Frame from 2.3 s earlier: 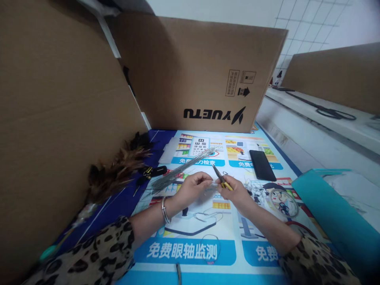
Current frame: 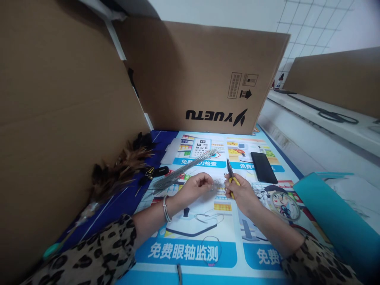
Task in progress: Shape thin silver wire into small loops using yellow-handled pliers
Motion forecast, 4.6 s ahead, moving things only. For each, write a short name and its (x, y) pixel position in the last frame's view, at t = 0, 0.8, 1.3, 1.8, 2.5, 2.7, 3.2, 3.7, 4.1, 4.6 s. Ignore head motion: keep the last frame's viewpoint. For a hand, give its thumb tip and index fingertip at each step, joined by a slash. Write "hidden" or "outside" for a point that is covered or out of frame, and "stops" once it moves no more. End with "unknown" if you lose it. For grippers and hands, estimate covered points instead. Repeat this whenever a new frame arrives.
left hand: (212, 186)/(213, 184) (218, 189)/(214, 187) (219, 188)/(215, 189) (210, 179)/(210, 183) (212, 182)/(211, 185) (214, 186)/(213, 188) (212, 183)/(210, 185) (208, 179)/(207, 183) stops
right hand: (227, 183)/(227, 178) (228, 180)/(230, 174) (222, 182)/(224, 176) (226, 184)/(226, 177) (225, 183)/(226, 176) (224, 183)/(225, 173) (223, 185)/(222, 178) (220, 187)/(221, 179) (223, 183)/(225, 176) (221, 184)/(223, 178)

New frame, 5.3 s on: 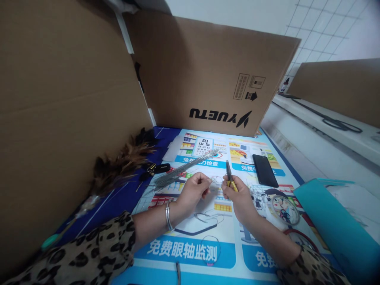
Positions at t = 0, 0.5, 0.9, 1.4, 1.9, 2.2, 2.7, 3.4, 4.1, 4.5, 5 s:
yellow-handled pliers: (230, 177) (232, 177) (228, 178) (229, 178) (223, 184) stops
thin silver wire piece: (216, 184) (217, 185) (217, 185) (216, 186) (217, 190) (219, 193) (216, 191) (218, 189) stops
left hand: (211, 180)/(209, 184) (212, 180)/(209, 184) (213, 182)/(210, 185) (213, 183)/(209, 185) (217, 191)/(214, 193) (218, 194)/(215, 196) (214, 192)/(212, 195) (214, 188)/(213, 190) (214, 185)/(211, 189) (213, 182)/(210, 186) (214, 185)/(212, 185)
right hand: (224, 185)/(225, 179) (226, 184)/(226, 178) (223, 185)/(223, 179) (226, 183)/(224, 180) (223, 191)/(223, 182) (222, 191)/(222, 181) (219, 192)/(217, 195) (223, 190)/(222, 192) (222, 190)/(221, 192) (223, 188)/(223, 193) (224, 188)/(224, 190)

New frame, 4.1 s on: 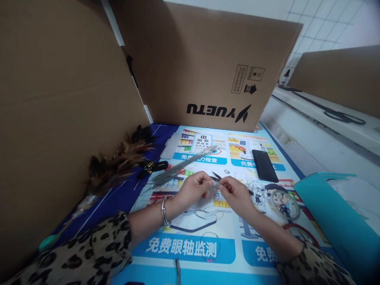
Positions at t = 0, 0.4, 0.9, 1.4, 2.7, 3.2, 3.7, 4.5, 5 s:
left hand: (212, 182)/(210, 185) (212, 179)/(209, 182) (213, 181)/(211, 182) (213, 184)/(215, 183) (212, 184)/(213, 183) (210, 181)/(213, 182) (212, 180)/(211, 184) (209, 174)/(207, 178) (211, 177)/(209, 182)

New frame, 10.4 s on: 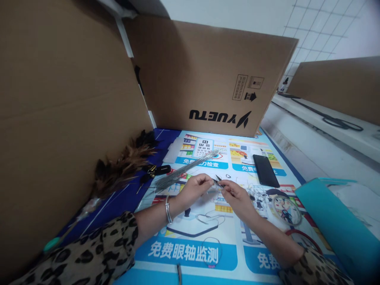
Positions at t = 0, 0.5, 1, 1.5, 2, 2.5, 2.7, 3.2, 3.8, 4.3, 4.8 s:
thin silver wire piece: (216, 186) (216, 186) (217, 186) (217, 186) (217, 186) (215, 184) (215, 183) (213, 182) (215, 183) (210, 179) (207, 178)
right hand: (223, 190)/(219, 184) (222, 190)/(219, 184) (223, 190)/(219, 183) (223, 191)/(219, 183) (223, 191)/(220, 182) (223, 190)/(221, 181) (224, 189)/(222, 182) (221, 192)/(220, 189) (219, 194)/(219, 193) (222, 190)/(222, 187) (223, 189)/(222, 186)

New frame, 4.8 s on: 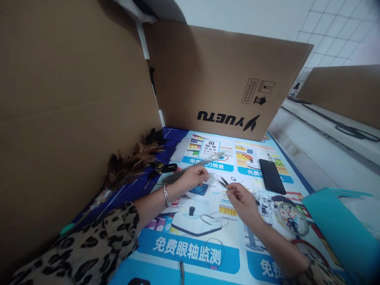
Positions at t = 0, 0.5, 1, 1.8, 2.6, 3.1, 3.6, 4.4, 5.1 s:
left hand: (211, 176)/(208, 178) (209, 180)/(207, 183) (208, 179)/(207, 182) (208, 179)/(204, 182) (103, 93)/(116, 105) unknown
right hand: (228, 192)/(227, 189) (228, 191)/(227, 189) (228, 191)/(227, 189) (229, 192)/(227, 190) (226, 195)/(224, 192) stops

